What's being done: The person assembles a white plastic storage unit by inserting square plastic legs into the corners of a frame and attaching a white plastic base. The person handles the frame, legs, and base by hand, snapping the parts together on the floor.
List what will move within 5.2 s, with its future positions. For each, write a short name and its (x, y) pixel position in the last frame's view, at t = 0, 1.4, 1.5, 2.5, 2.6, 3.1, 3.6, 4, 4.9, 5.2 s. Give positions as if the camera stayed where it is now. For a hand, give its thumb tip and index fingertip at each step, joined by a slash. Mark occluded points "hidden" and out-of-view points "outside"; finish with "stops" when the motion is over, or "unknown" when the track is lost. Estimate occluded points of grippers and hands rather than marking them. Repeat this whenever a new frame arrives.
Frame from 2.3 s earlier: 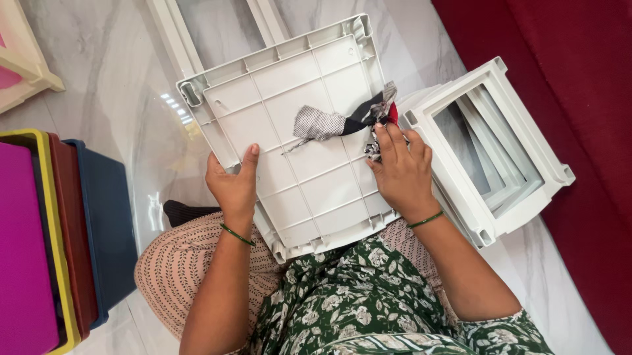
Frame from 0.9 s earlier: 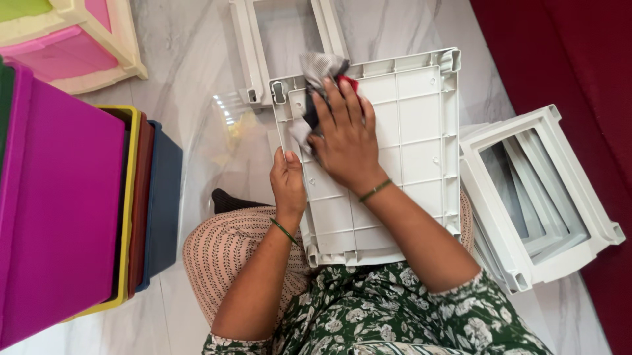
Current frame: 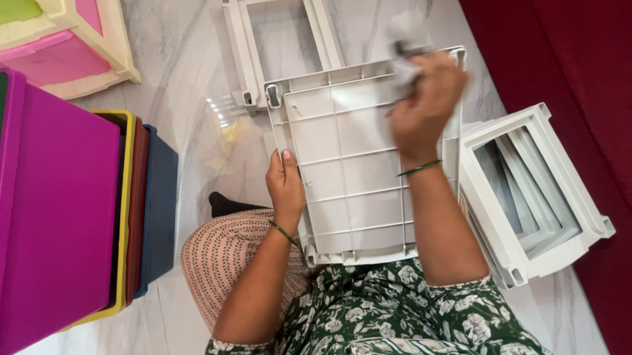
white plastic base panel: (363, 163) (375, 164) (376, 164) (379, 167) (374, 167) (359, 167) (361, 166) (360, 164) (550, 190) (546, 185)
patterned cleaning cloth: (410, 49) (275, 76) (280, 67) (312, 211) (311, 212) (379, 206) (426, 203) (445, 218) (605, 297) (575, 289)
left hand: (288, 150)/(294, 163) (293, 158)/(296, 138) (303, 160)/(302, 136) (302, 157)/(309, 150) (300, 157)/(303, 149) (319, 166)/(304, 156) (321, 168)/(305, 156) (320, 172)/(305, 156) (504, 196)/(517, 192) (484, 189)/(506, 180)
right hand: (419, 87)/(413, 58) (286, 93)/(273, 79) (295, 85)/(279, 75) (306, 237)/(297, 228) (305, 239)/(297, 229) (365, 216)/(370, 214) (416, 202)/(424, 204) (469, 195)/(454, 210) (615, 258)/(610, 243) (584, 258)/(591, 249)

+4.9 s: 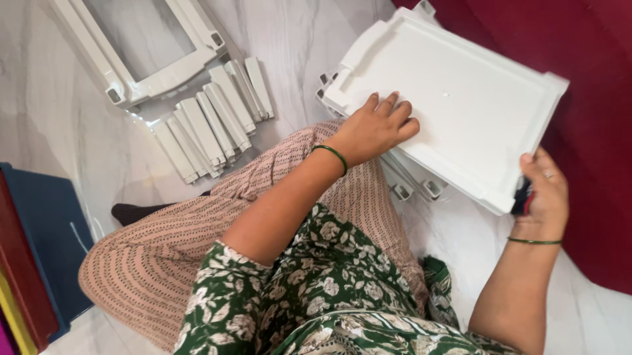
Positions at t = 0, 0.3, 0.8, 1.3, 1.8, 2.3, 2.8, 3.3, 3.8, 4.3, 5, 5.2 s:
white plastic base panel: (446, 104) (447, 95) (416, 92) (339, 120) (296, 155) stops
patterned cleaning cloth: (522, 199) (503, 195) (493, 186) (431, 138) (182, 152) (198, 146) (239, 111) (255, 90) (235, 123) (217, 155) (181, 138) (167, 109)
white plastic frame: (143, 35) (143, 35) (143, 35) (143, 35) (143, 35) (143, 35) (143, 35) (143, 35) (143, 35) (143, 35) (143, 35) (120, 58)
bunch of white plastic legs: (215, 118) (215, 118) (215, 118) (215, 118) (215, 118) (200, 136) (213, 110) (205, 92) (137, 97) stops
white square plastic leg: (174, 151) (174, 151) (174, 151) (174, 151) (174, 151) (160, 158) (186, 132) (190, 112) (174, 102) (178, 125) (102, 146) (57, 156)
left hand: (395, 128)/(406, 119) (385, 124)/(403, 107) (380, 150)/(393, 104) (347, 143)/(345, 104) (172, 151)/(153, 149) (182, 147)/(143, 162) (227, 127)/(196, 125) (240, 111)/(209, 105) (197, 127)/(193, 118) (206, 127)/(203, 128) (127, 132)/(125, 130) (75, 139)/(72, 137)
right hand: (522, 157)/(519, 139) (504, 161)/(512, 149) (484, 152)/(503, 145) (413, 124)/(433, 92) (180, 169)/(168, 127) (201, 163)/(184, 122) (239, 127)/(226, 79) (254, 103)/(245, 54) (200, 132)/(184, 111) (202, 136)/(192, 121) (160, 107)/(166, 101) (151, 82)/(162, 74)

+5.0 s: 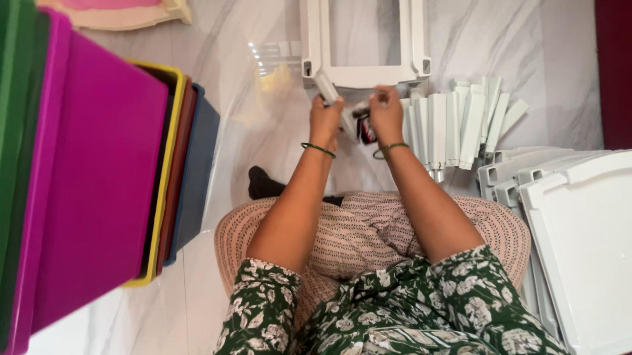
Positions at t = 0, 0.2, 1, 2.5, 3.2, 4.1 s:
patterned cleaning cloth: (364, 125) (370, 96) (357, 146) (410, 144) (324, 158) hidden
white plastic frame: (365, 37) (348, 31) (341, 67) (365, 57) (363, 68) (372, 72)
white square plastic leg: (334, 103) (301, 90) (277, 100) (307, 80) (285, 75) (286, 83)
left hand: (340, 99)/(333, 94) (304, 80)/(298, 75) (280, 85)/(272, 86) (313, 86)/(297, 75) (301, 84)/(286, 59) (293, 95)/(279, 73)
right hand: (372, 94)/(377, 91) (381, 71)/(386, 68) (361, 119)/(370, 112) (412, 114)/(428, 92) (307, 131)/(307, 95) (293, 162)/(294, 122)

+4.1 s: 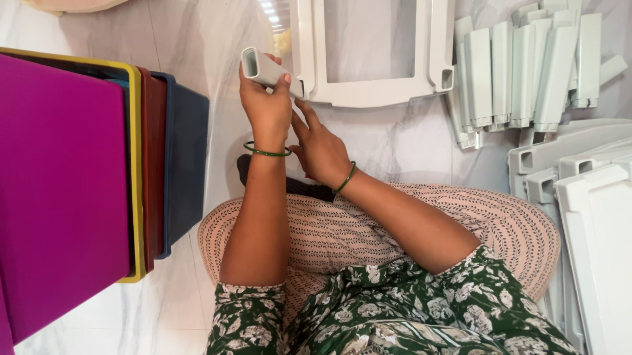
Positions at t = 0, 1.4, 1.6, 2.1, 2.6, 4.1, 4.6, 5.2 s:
white plastic frame: (371, 44) (382, 57) (383, 59) (383, 55) (374, 41) (388, 27) stops
white square plastic leg: (270, 73) (291, 67) (292, 66) (301, 65) (285, 60) (309, 76) stops
white square plastic leg: hidden hidden hidden hidden hidden hidden (513, 70) (517, 55)
left hand: (287, 78)/(267, 56) (305, 79)/(286, 52) (307, 79)/(285, 50) (314, 77)/(301, 54) (303, 73)/(268, 45) (471, 101)/(469, 96) (482, 98)/(478, 93) (473, 157)/(467, 152)
right hand: (295, 152)/(291, 110) (307, 147)/(302, 109) (307, 147)/(305, 105) (308, 144)/(309, 108) (303, 140)/(302, 102) (476, 109)/(478, 105) (485, 101)/(506, 85) (504, 93)/(526, 75)

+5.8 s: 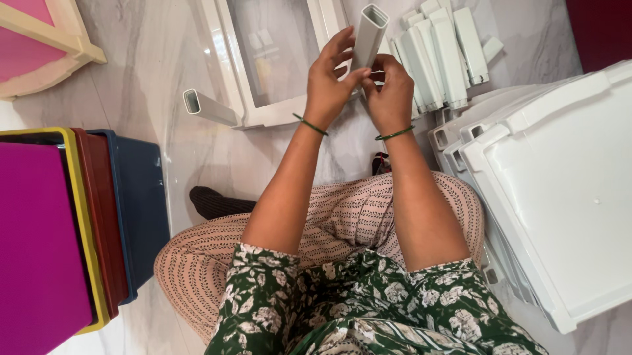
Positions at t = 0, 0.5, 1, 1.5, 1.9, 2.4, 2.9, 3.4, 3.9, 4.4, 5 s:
white plastic frame: (276, 51) (276, 51) (276, 51) (276, 51) (255, 43) (251, 44) (231, 62) (228, 44) (227, 46) (225, 52) (225, 52)
white square plastic leg: (366, 44) (365, 45) (362, 51) (361, 62) (332, 80) (290, 118) (210, 168) (162, 148) (127, 123) (124, 132) (124, 132)
left hand: (364, 75)/(348, 33) (365, 72)/(358, 38) (358, 76)/(356, 41) (358, 83)/(353, 51) (346, 96)/(306, 73) (306, 132)/(284, 99) (234, 175)/(231, 138) (197, 158)/(185, 123) (172, 133)/(141, 101) (217, 159)/(208, 161) (379, 69)/(371, 55)
right hand: (362, 76)/(370, 62) (364, 76)/(368, 66) (364, 80)/(365, 71) (358, 86)/(363, 79) (343, 100)/(342, 86) (327, 126)/(315, 101) (327, 86)/(340, 42) (328, 75)/(326, 45) (306, 102)/(312, 83) (350, 91)/(353, 69) (385, 86)/(399, 62)

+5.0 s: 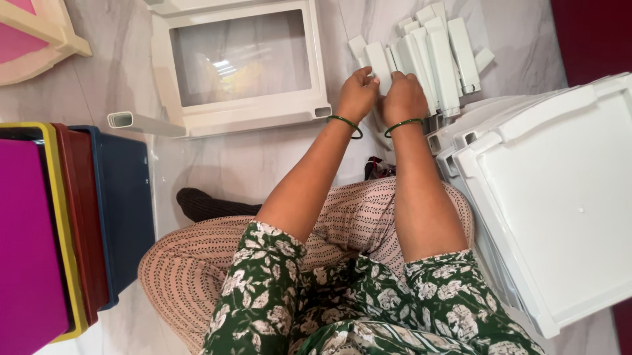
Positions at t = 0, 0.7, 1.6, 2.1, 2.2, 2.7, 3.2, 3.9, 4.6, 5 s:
white square plastic leg: (380, 71) (299, 75) (310, 88) (310, 90) (312, 90) (313, 96) stops
white square plastic leg: hidden (344, 68) (344, 68) (344, 68) (344, 68) (344, 68) (363, 71) outside outside outside
left hand: (376, 79)/(369, 66) (309, 102)/(298, 72) (298, 107)/(299, 86) (297, 108)/(298, 89) (297, 106)/(297, 87) (370, 143)/(366, 140) (373, 103)/(361, 96) outside outside outside
right hand: (381, 94)/(395, 74) (306, 107)/(303, 72) (299, 109)/(301, 88) (305, 107)/(304, 91) (305, 107)/(306, 91) (384, 95)/(388, 80) (379, 102)/(378, 89) outside outside outside

